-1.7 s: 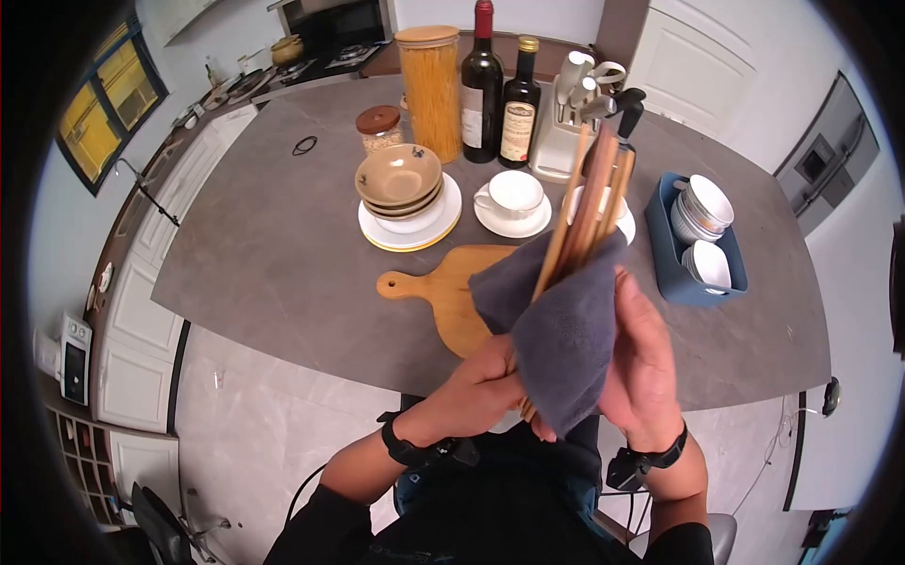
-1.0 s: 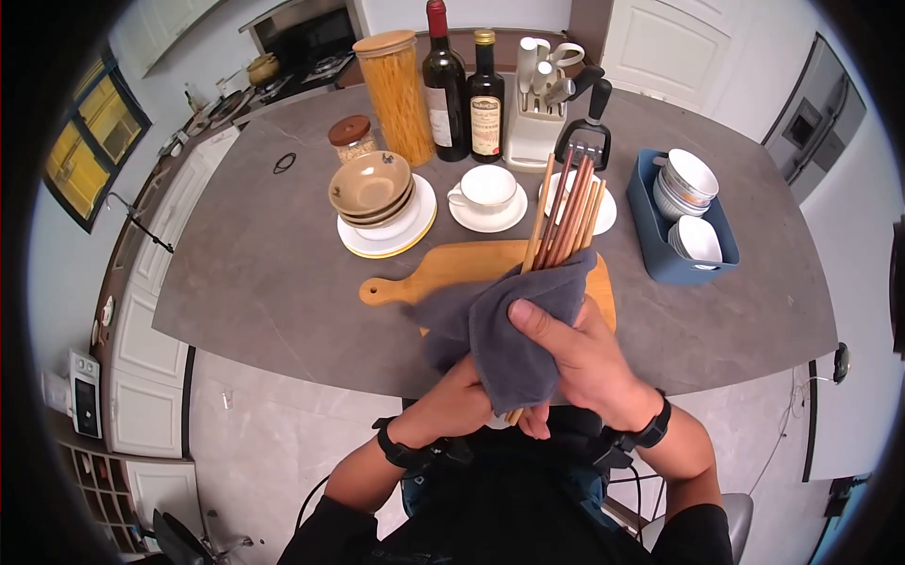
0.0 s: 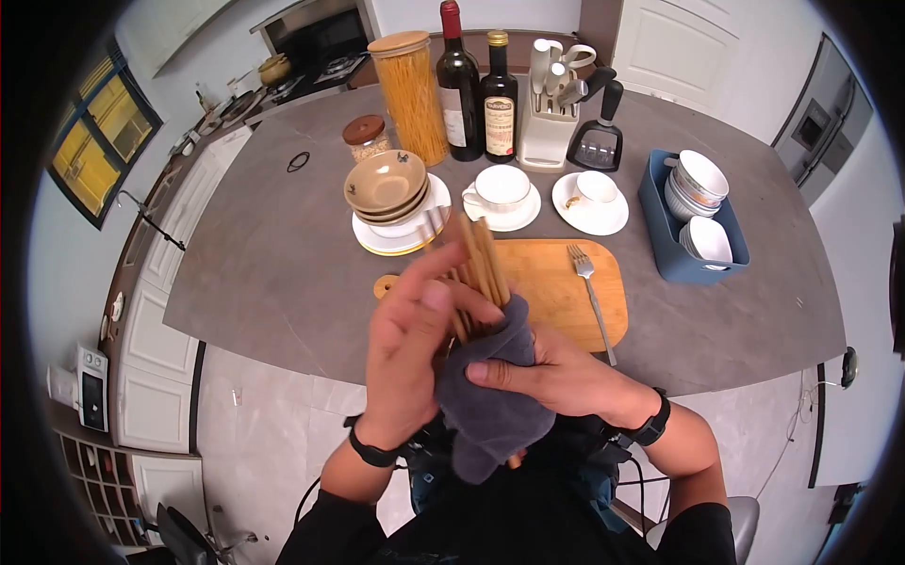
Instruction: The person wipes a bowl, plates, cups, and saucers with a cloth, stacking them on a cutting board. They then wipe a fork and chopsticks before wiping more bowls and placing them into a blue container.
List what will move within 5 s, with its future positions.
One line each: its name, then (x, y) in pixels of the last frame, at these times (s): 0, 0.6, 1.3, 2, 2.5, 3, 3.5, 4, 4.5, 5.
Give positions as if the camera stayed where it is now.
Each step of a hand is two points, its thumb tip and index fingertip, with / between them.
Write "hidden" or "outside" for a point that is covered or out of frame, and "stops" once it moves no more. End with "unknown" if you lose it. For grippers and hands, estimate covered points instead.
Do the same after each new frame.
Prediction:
bundle of wooden chopsticks: (481, 314) (403, 325) (401, 322) (609, 285) (589, 295) (575, 309) (543, 307) (603, 259) (696, 210) (687, 220)
dark gray cloth: (492, 395) (497, 431) (481, 295) (493, 281) stops
metal fork: (591, 297) (591, 297) (591, 297) (591, 297) (602, 285) (580, 258) (521, 221) hidden hidden hidden
left hand: (426, 289)/(464, 257) (337, 262)/(396, 283) (300, 245)/(356, 261) (568, 316)/(562, 270) (577, 340)/(567, 301) (600, 303)/(612, 292) (516, 232)/(537, 285) (593, 281)/(610, 280) (538, 308)/(546, 274) (493, 309)/(499, 275)
right hand: (470, 365)/(463, 367) (467, 410)/(468, 418) (492, 295)/(501, 254) (616, 335)/(638, 339) (616, 347)/(626, 330) (585, 371)/(589, 370) (639, 325)/(595, 317) (608, 321)/(614, 319) (695, 225)/(707, 241) (682, 229)/(688, 236)

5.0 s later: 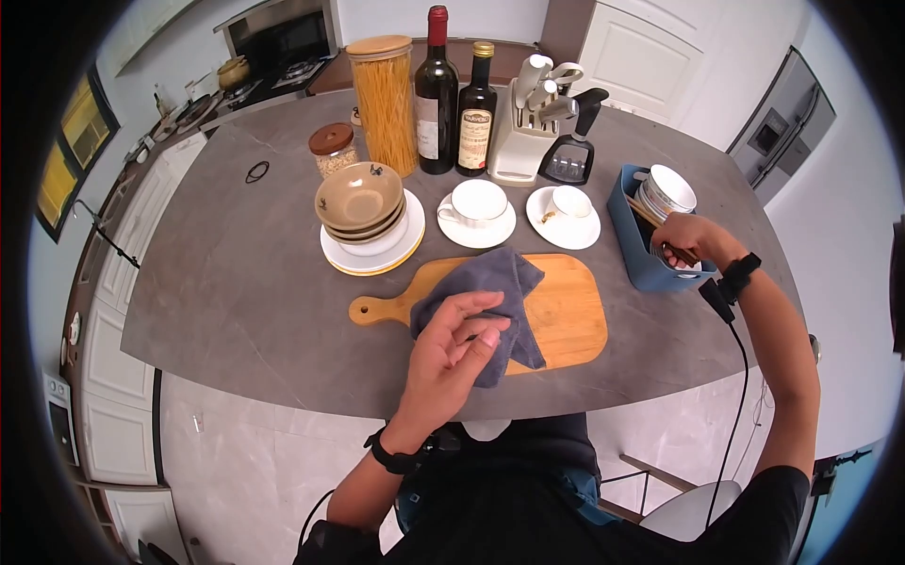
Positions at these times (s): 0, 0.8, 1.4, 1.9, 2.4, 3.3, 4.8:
dark gray cloth: (488, 294) (488, 294) (503, 311) (486, 339) (538, 312) (526, 318) (572, 210)
left hand: (493, 333)/(495, 297) (482, 341)/(484, 307) (489, 364)/(477, 312) (471, 350)/(466, 326) (434, 303)/(493, 285) (462, 322)/(431, 273) (434, 135)/(436, 117)
right hand: (654, 241)/(661, 247) (644, 228)/(654, 238) (643, 222)/(657, 235) (547, 390)/(556, 300) (578, 280)/(549, 274) (586, 290)/(583, 275) (663, 182)/(672, 175)

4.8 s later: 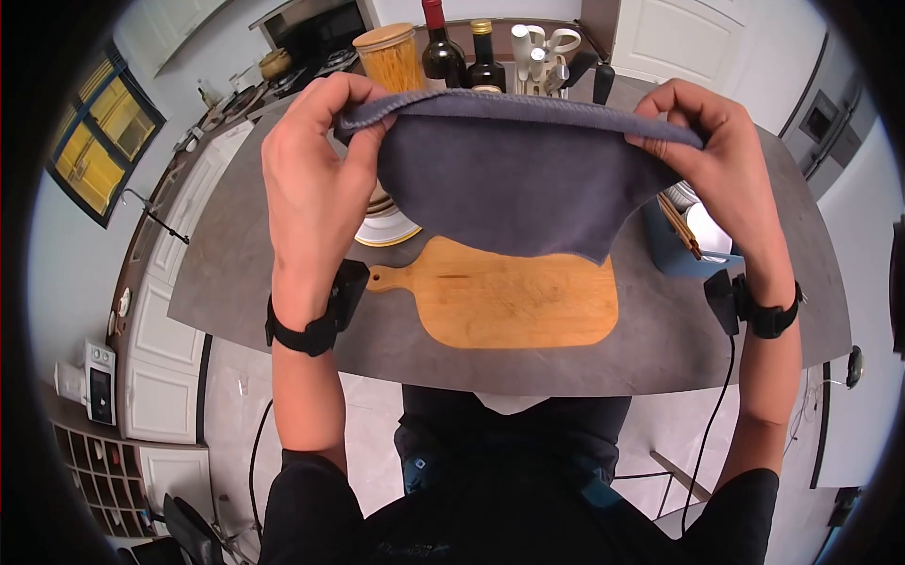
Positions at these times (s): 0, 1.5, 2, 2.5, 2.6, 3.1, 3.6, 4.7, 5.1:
dark gray cloth: (516, 172) (515, 192) (509, 237) (506, 324) (508, 323) (515, 312) (513, 309) (508, 298) (522, 300)
left hand: (375, 117)/(372, 102) (398, 133)/(405, 132) (387, 263)/(393, 257) (429, 322)/(426, 317) (443, 299)/(439, 294) (456, 268)/(452, 261) (444, 270)/(457, 253) (464, 330)/(466, 317) (499, 290)/(506, 249)
right hand: (642, 139)/(652, 131) (627, 122)/(631, 128) (631, 222)/(635, 218) (588, 339)/(596, 334) (592, 321)/(602, 314) (582, 298)/(590, 268) (570, 302)/(579, 283) (601, 346)/(608, 324) (584, 271)/(589, 250)

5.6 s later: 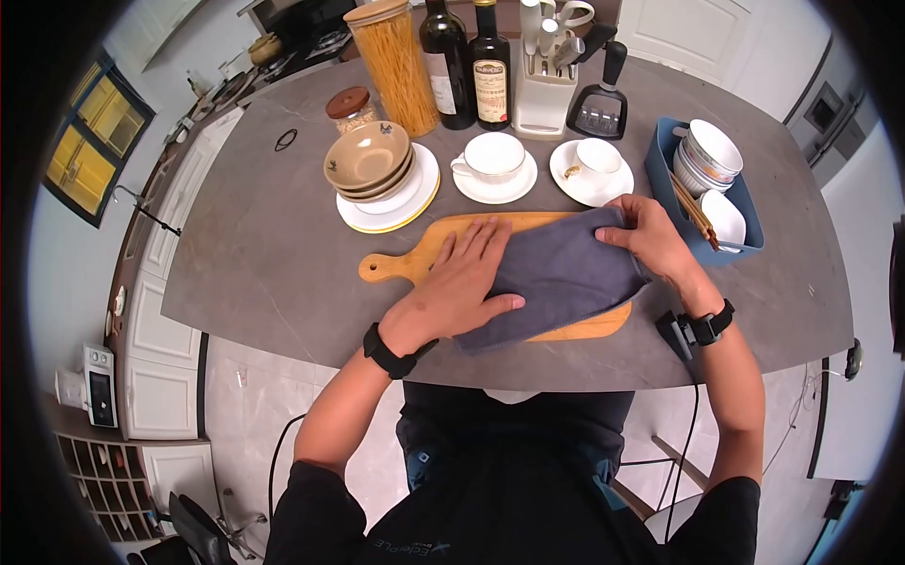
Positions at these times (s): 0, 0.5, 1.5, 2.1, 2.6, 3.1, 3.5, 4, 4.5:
dark gray cloth: (544, 278) (610, 278) (585, 304) (572, 305) (585, 292) (577, 277) (593, 274) (662, 287) (692, 329)
left hand: (519, 298)/(506, 224) (561, 307)/(561, 280) (565, 275)/(569, 232) (519, 300)/(538, 239) (543, 250)/(549, 236) (545, 264)/(554, 242) (525, 273)/(539, 279) (608, 277)/(630, 283) (717, 156)/(724, 151)
right hand: (601, 227)/(608, 217) (622, 186)/(611, 155) (657, 352)/(606, 298) (603, 320)/(615, 249) (627, 248)/(622, 251) (608, 278)/(592, 257) (651, 246)/(625, 217) (702, 270)/(677, 251) (697, 320)/(687, 315)

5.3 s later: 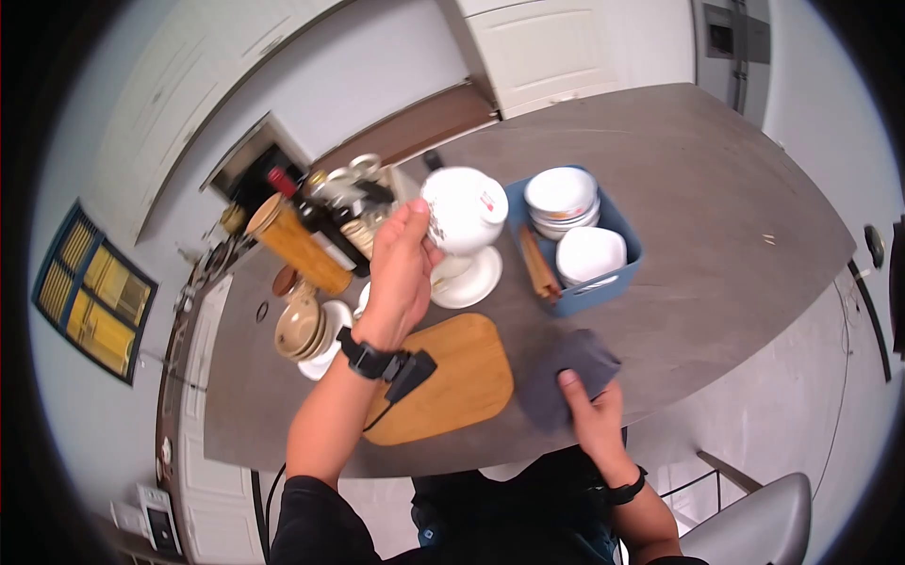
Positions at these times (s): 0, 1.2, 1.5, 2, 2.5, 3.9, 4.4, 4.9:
dark gray cloth: (568, 379) (372, 354) (383, 381) (419, 406) (388, 421) (432, 374) (418, 436) (459, 449)
white bowl with gray floral rim: (464, 209) (381, 409) (406, 376) (358, 364) (374, 385) (392, 423) (371, 438) (352, 411)
left hand: (417, 200)/(443, 201) (352, 441)/(362, 422) (383, 422)/(384, 407) (353, 409)/(358, 396) (366, 424)/(367, 408) (399, 471)/(360, 382) (402, 471)/(377, 389) (380, 443)/(348, 374)
right hand: (565, 373)/(558, 368) (384, 348)/(365, 349) (410, 362)/(380, 365) (447, 355)/(399, 361) (406, 438)/(352, 412) (430, 389)/(420, 387) (412, 441)/(387, 418) (450, 432)/(443, 421)

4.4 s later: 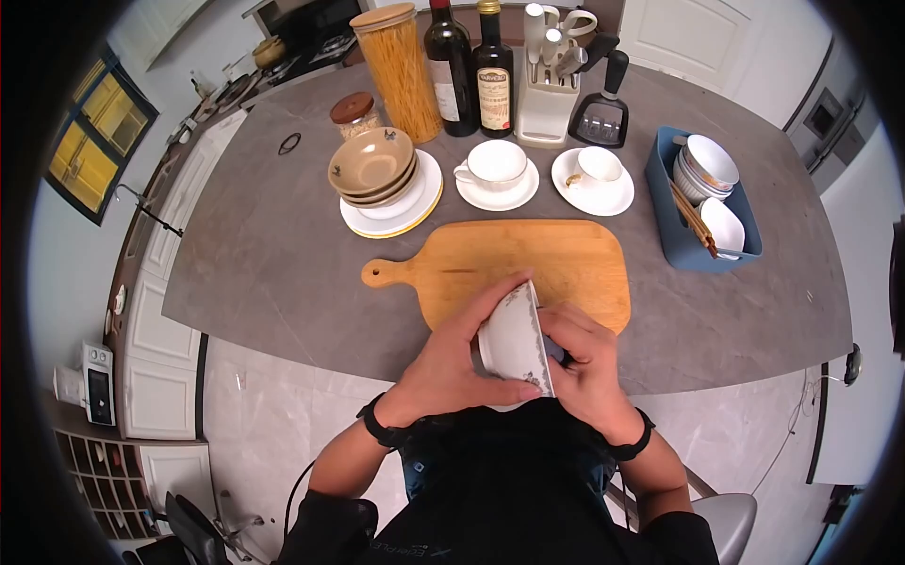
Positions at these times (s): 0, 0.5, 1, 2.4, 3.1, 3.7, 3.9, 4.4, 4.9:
dark gray cloth: (556, 349) (602, 374) (589, 284) (579, 284) (510, 310) (524, 375) (559, 321) (540, 468) (591, 393)
white bowl with gray floral rim: (516, 342) (494, 296) (495, 268) (469, 266) stops
pale bowl with red and orange pattern: (711, 162) (711, 162) (711, 162) (453, 300) (512, 353) (517, 349) (526, 358) (540, 382) (541, 404)
left hand: (532, 394)/(525, 274) (509, 350)/(478, 240) (495, 315)/(456, 269) (400, 348)/(420, 273) (505, 358)/(495, 276) (510, 386)/(494, 282) (513, 382)/(504, 278) (503, 400)/(529, 311) (502, 379)/(513, 307)
right hand: (543, 353)/(530, 317) (608, 351)/(591, 336) (603, 260)/(614, 223) (576, 270)/(598, 248) (545, 323)/(536, 282) (541, 415)/(540, 375) (573, 371)/(574, 334) (572, 466)/(565, 447) (614, 409)/(600, 370)

